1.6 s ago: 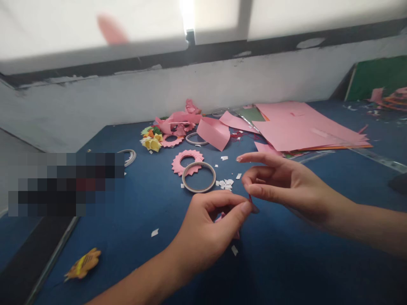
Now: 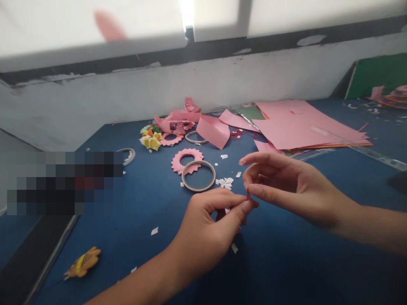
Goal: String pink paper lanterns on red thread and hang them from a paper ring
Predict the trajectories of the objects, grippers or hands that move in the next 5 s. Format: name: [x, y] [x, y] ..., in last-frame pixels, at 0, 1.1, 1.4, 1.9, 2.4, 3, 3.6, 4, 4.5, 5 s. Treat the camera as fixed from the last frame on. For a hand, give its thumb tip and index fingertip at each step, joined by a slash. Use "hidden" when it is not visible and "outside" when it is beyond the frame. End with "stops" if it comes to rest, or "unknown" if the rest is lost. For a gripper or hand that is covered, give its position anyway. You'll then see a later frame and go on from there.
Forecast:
pink paper lantern on red thread: [233, 219] [238, 221] [237, 222] [222, 215] [229, 218] [227, 212] [237, 217] [222, 222] [231, 213] [245, 211]
left hand: [253, 201]/[256, 229] [248, 197]/[252, 212] [248, 198]/[253, 218] [246, 196]/[252, 225] [239, 189]/[240, 218] [239, 194]/[248, 211] [239, 190]/[249, 211] [245, 203]/[255, 224] [235, 192]/[243, 194] [239, 205]/[252, 203]
right hand: [248, 186]/[239, 166] [248, 191]/[241, 166] [247, 191]/[240, 164] [246, 189]/[239, 163] [261, 203]/[243, 196] [259, 207]/[243, 194] [276, 199]/[248, 189] [256, 196]/[245, 194] [254, 197]/[253, 199] [255, 201]/[253, 203]

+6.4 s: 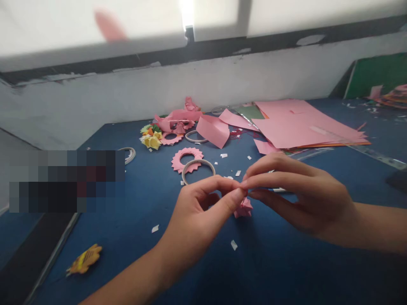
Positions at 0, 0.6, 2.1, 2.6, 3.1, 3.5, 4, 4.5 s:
pink paper lantern on red thread: [242, 208] [241, 210] [228, 207] [224, 220] [226, 213] [247, 240] [253, 245] [252, 243]
left hand: [248, 189]/[253, 196] [247, 188]/[257, 211] [240, 181]/[252, 189] [258, 204]/[234, 201] [234, 179]/[248, 193] [244, 185]/[229, 231] [209, 188]/[205, 185] [205, 183]/[208, 185]
right hand: [257, 191]/[245, 190] [254, 196]/[252, 193] [241, 198]/[230, 195] [243, 197]/[230, 193] [248, 199]/[233, 199] [248, 210]/[248, 222] [234, 220]/[241, 232] [235, 188]/[228, 186]

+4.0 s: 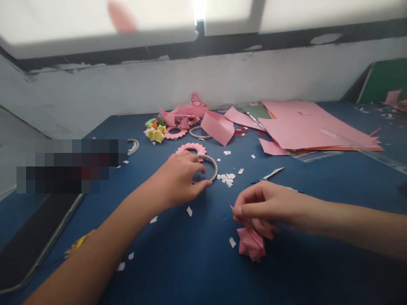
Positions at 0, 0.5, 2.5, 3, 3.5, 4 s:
thin roll of tape: [202, 169] [205, 166] [216, 157] [207, 166] [201, 173] [201, 173]
left hand: [210, 183]/[206, 180] [206, 178]/[209, 181] [219, 172]/[222, 185] [222, 180]/[224, 185] [228, 178]/[235, 195] [227, 181]/[240, 189]
right hand: [233, 216]/[240, 229] [236, 185]/[229, 182] unknown

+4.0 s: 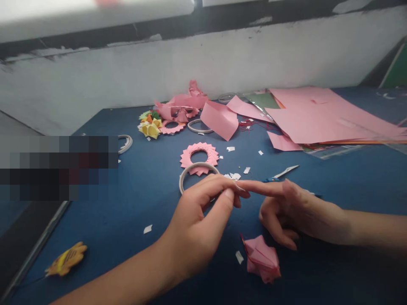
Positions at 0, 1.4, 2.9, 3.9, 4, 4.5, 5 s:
small piece of white tape: [239, 187] [235, 187] [251, 200] [249, 196] [249, 194] [247, 197] [250, 201]
left hand: [234, 188]/[250, 200] [234, 182]/[232, 197] [244, 198]/[249, 211] [244, 198]/[253, 210] [246, 198]/[251, 203] [249, 194]/[246, 208] [253, 199]/[250, 211]
right hand: [280, 182]/[228, 188] [279, 195]/[230, 188] [253, 201]/[249, 209] [259, 203]/[255, 205] [257, 203]/[255, 204] [249, 199]/[247, 202] [249, 207]/[251, 205]

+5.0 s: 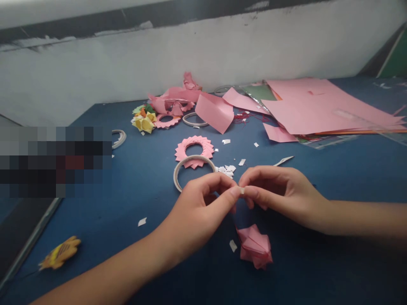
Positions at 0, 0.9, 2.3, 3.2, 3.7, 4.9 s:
pink paper lantern on red thread: [255, 247] [255, 247] [255, 247] [255, 247] [255, 247] [264, 263]
small piece of white tape: [242, 191] [241, 188] [237, 181] [240, 189] [236, 199] [244, 241]
left hand: [245, 189]/[242, 201] [244, 188]/[241, 200] [239, 181]/[234, 183] [242, 194]/[245, 211] [220, 194]/[209, 213] [236, 217]/[240, 225]
right hand: [241, 197]/[243, 195] [241, 197]/[240, 196] [245, 186]/[241, 189] [248, 192]/[243, 196] [273, 207]/[241, 198] outside/[249, 246]

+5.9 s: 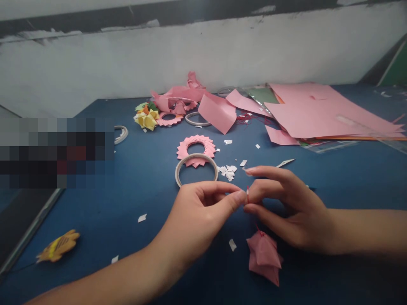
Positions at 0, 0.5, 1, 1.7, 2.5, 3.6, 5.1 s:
pink paper lantern on red thread: [265, 256] [265, 256] [265, 254] [265, 251] [256, 227] [256, 226] [253, 225]
small piece of white tape: [244, 169] [242, 184] [239, 183] hidden hidden hidden hidden
left hand: [252, 194]/[251, 202] [246, 187]/[246, 194] [246, 184]/[245, 192] [242, 182]/[241, 191] [244, 197]/[251, 205] [240, 199]/[253, 197] [239, 194]/[243, 192]
right hand: [252, 206]/[248, 173] [256, 212]/[241, 188] [255, 213]/[240, 188] [253, 209]/[238, 188] [259, 196]/[252, 196] [257, 194]/[256, 197] [252, 193]/[250, 195]

